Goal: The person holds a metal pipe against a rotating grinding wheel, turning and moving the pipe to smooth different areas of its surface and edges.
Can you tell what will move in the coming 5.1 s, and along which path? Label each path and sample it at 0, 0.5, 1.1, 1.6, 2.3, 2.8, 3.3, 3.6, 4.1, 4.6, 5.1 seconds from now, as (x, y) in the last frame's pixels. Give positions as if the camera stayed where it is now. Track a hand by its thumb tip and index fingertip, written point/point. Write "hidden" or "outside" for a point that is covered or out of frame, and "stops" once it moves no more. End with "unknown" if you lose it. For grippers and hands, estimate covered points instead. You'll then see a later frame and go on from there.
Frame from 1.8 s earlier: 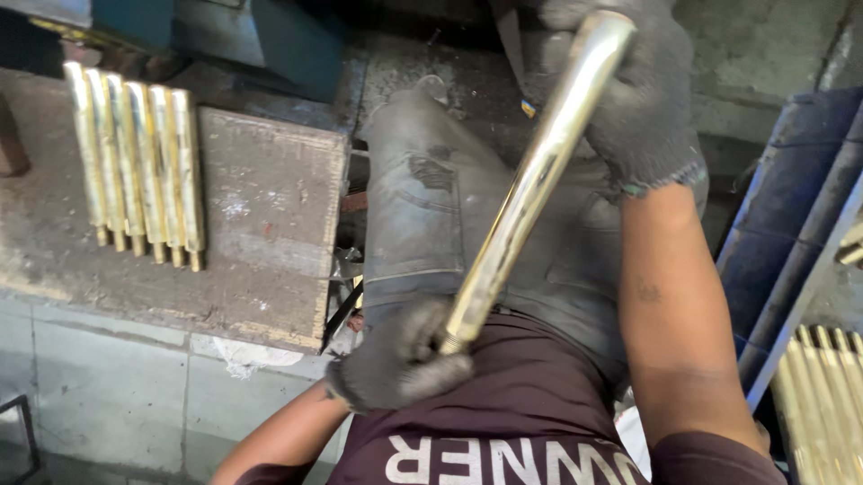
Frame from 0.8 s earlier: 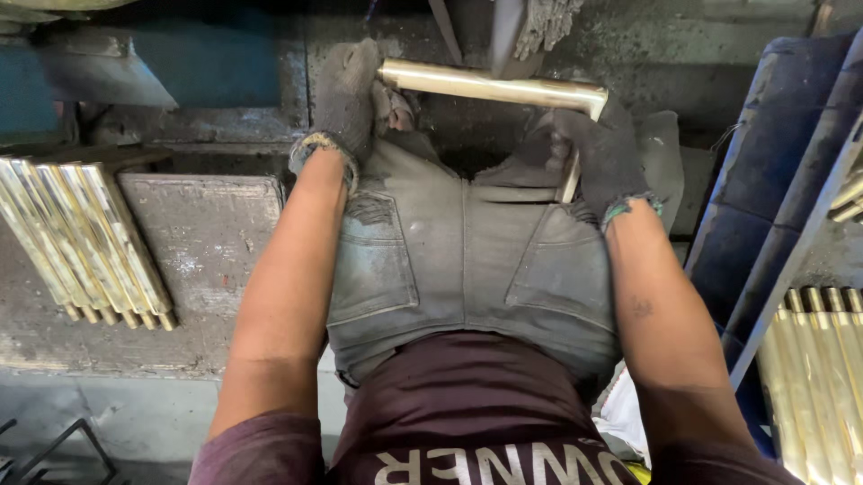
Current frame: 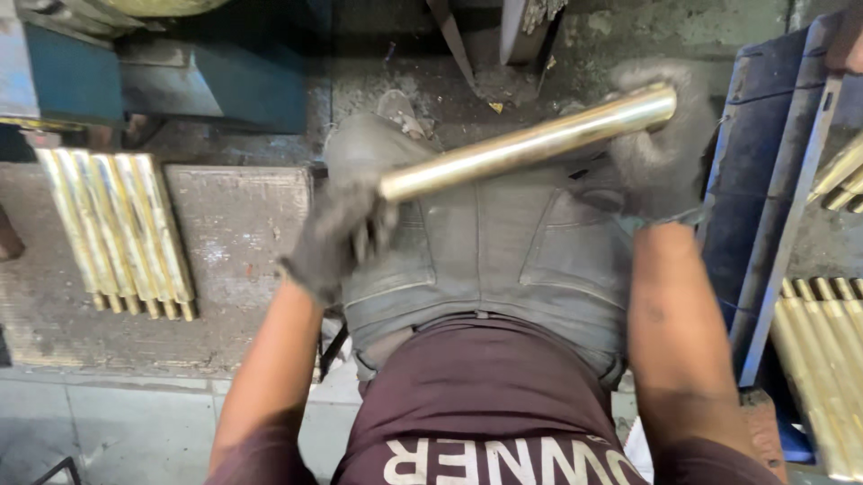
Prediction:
L-shaped brass pipe handle: (526, 144) (449, 186) (436, 200) (437, 200) (459, 207) (435, 132) (429, 86) (427, 79) (486, 103) (632, 171) (604, 266)
left hand: (370, 190)/(386, 202) (449, 375)/(462, 346) (456, 405)/(459, 342) (453, 407)/(457, 342) (450, 390)/(452, 340) (292, 159)/(306, 152) (316, 59)/(326, 68) (318, 49)/(327, 64) (328, 142)/(352, 170) (460, 230)/(482, 208) (436, 197)/(431, 141)
right hand: (609, 91)/(631, 76) (435, 36)/(426, 12) (403, 53)/(387, 17) (393, 51)/(391, 19) (415, 55)/(421, 13) (516, 132)/(522, 114) (497, 119)/(495, 121) (501, 99)/(496, 106) (571, 94)/(578, 56) (676, 184)/(657, 140) (618, 296)/(557, 233)

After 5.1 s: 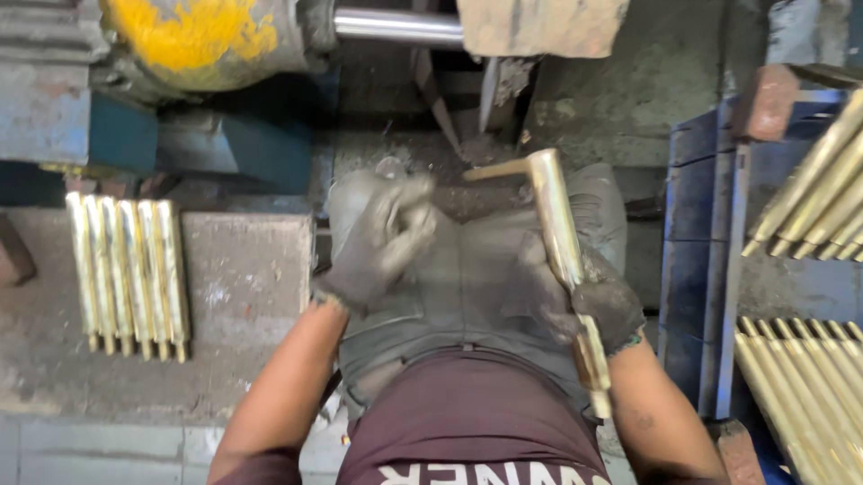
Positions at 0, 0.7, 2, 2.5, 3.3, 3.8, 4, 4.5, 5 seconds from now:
L-shaped brass pipe handle: (569, 276) (533, 309) (527, 168) (530, 164) (536, 167) (525, 168) (526, 169) (551, 178) (546, 172)
reddish-brown polishing compound bar: (769, 102) (769, 102) (509, 188) (484, 187) (754, 182) (801, 114) (770, 106) (754, 122) (754, 122)
left hand: (428, 230)/(423, 184) (467, 274)/(495, 229) (477, 184)/(472, 172) (464, 179)/(467, 160) (482, 181)/(473, 167) (477, 183)/(469, 166) (478, 184)/(469, 165) (488, 193)/(487, 174) (488, 196)/(480, 179)
right hand: (582, 299)/(530, 253) (544, 357)/(502, 325) (512, 191)/(494, 188) (492, 186)/(478, 188) (713, 183)/(766, 172) (770, 118)/(820, 121) (737, 112)/(797, 105) (512, 257)/(519, 246) (503, 242)/(513, 228)

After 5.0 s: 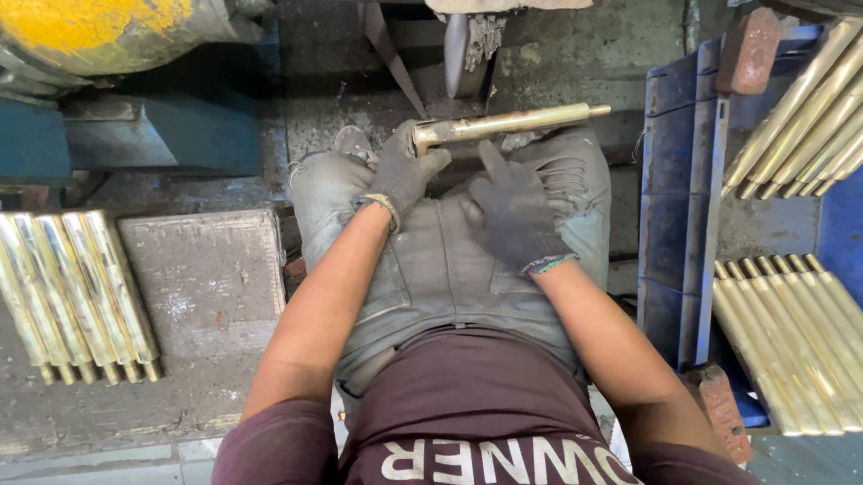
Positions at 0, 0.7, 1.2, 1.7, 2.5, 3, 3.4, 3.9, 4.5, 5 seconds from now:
L-shaped brass pipe handle: (507, 124) (511, 135) (536, 159) (540, 121) (526, 114) (529, 116) (522, 109) (512, 107) (502, 110) (492, 109)
left hand: (446, 156)/(437, 138) (445, 163)/(439, 135) (453, 180)/(445, 146) (469, 138)/(473, 117) (456, 127)/(452, 131) (458, 134)/(455, 111) (448, 129)/(447, 122) (440, 129)/(434, 109) (428, 126)/(426, 119) (422, 131)/(417, 109)
right hand: (466, 208)/(476, 192) (576, 151)/(618, 110) (680, 159)/(621, 143) (641, 103)/(606, 109) (599, 94)/(576, 92) (613, 97)/(593, 103) (598, 83)/(576, 80) (593, 89)/(578, 91) (578, 88)/(551, 91) (571, 90)/(555, 91)

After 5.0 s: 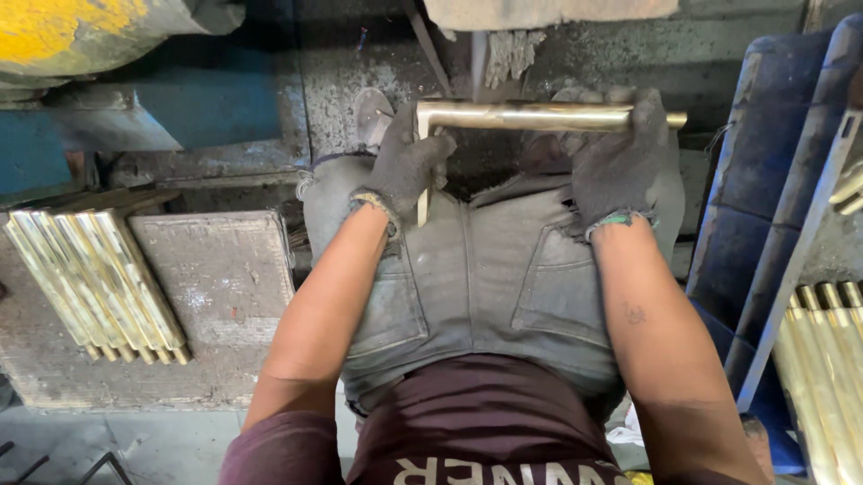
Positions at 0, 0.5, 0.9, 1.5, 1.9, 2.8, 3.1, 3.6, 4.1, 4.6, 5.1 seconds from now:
L-shaped brass pipe handle: (542, 117) (532, 112) (532, 123) (516, 109) (570, 220) (519, 218) (521, 200) (520, 181) (517, 165) (524, 194) (521, 162)
left hand: (452, 143)/(449, 111) (442, 127)/(442, 122) (437, 152)/(435, 112) (425, 124)/(425, 121) (458, 181)/(454, 116) (479, 124)/(470, 117) (475, 122)/(477, 109) (471, 117)/(473, 100) (474, 116)/(470, 106) (504, 127)/(484, 115) (493, 113)/(484, 112)
right hand: (650, 98)/(628, 93) (627, 93)/(596, 89) (635, 112)/(617, 103) (614, 88)/(585, 82) (795, 310)/(681, 254) (532, 331)/(508, 305) (534, 286)/(505, 266) (540, 238)/(503, 232) (529, 219)/(501, 213) (530, 266)/(509, 259) (538, 215)/(511, 226)

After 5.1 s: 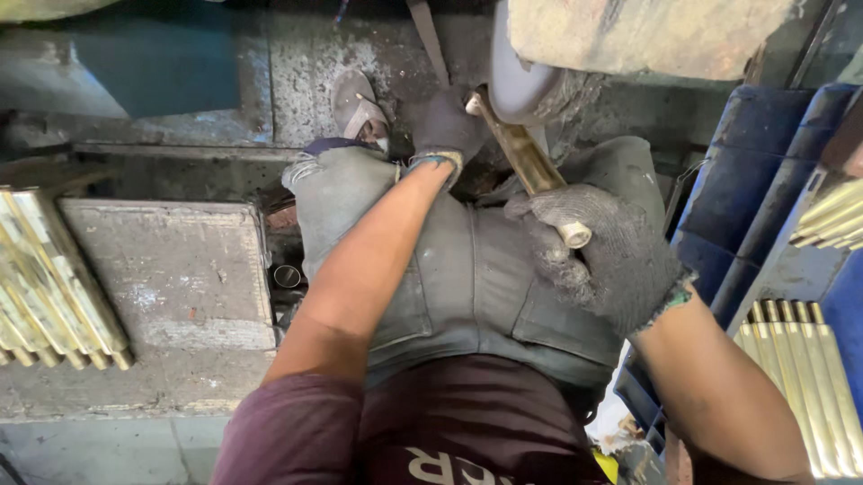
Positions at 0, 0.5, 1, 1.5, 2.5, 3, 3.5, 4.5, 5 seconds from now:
L-shaped brass pipe handle: (526, 159) (536, 215) (537, 180) (555, 146) (646, 353) (633, 348) (622, 357) (572, 183) (579, 197)
left hand: (492, 102)/(481, 99) (502, 121)/(507, 121) (517, 118)/(506, 114) (510, 100)/(503, 89) (763, 251)/(773, 214) (758, 247)/(778, 192) (730, 240)/(764, 184) (532, 107)/(539, 101) (515, 105)/(517, 93)
right hand: (557, 221)/(527, 229) (534, 335)/(536, 324) (537, 220)/(544, 258) (594, 229)/(588, 224) (558, 475)/(561, 394) (542, 455)/(565, 431) (537, 452)/(569, 434) (578, 298)/(567, 256) (625, 288)/(622, 296)

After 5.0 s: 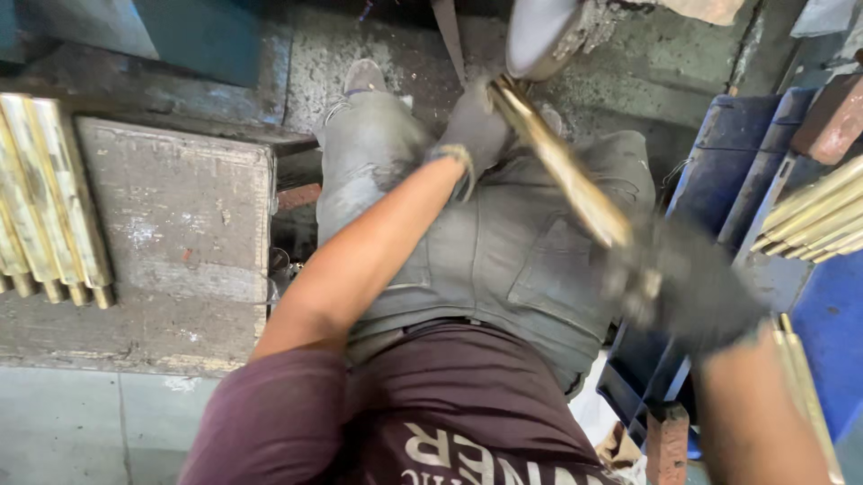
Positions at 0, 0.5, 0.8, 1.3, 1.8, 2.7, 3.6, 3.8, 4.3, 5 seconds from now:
L-shaped brass pipe handle: (569, 175) (590, 300) (619, 307) (629, 294) (636, 286) (565, 141) (545, 115) (522, 210) (335, 217) (122, 194)
left hand: (511, 98)/(514, 89) (649, 201)/(667, 155) (674, 219)/(725, 176) (652, 182)/(710, 166) (659, 174)/(695, 153) (482, 141)/(479, 90) (445, 114)/(447, 52) (431, 179)/(436, 74) (313, 181)/(320, 165) (133, 149)/(113, 139)
right hand: (612, 245)/(608, 259) (548, 412)/(556, 366) (555, 415)/(564, 368) (555, 415)/(561, 342) (557, 412)/(559, 338) (696, 159)/(689, 158) (670, 130)/(664, 135) (604, 321)/(583, 250) (388, 315)/(397, 253) (444, 310)/(450, 257)

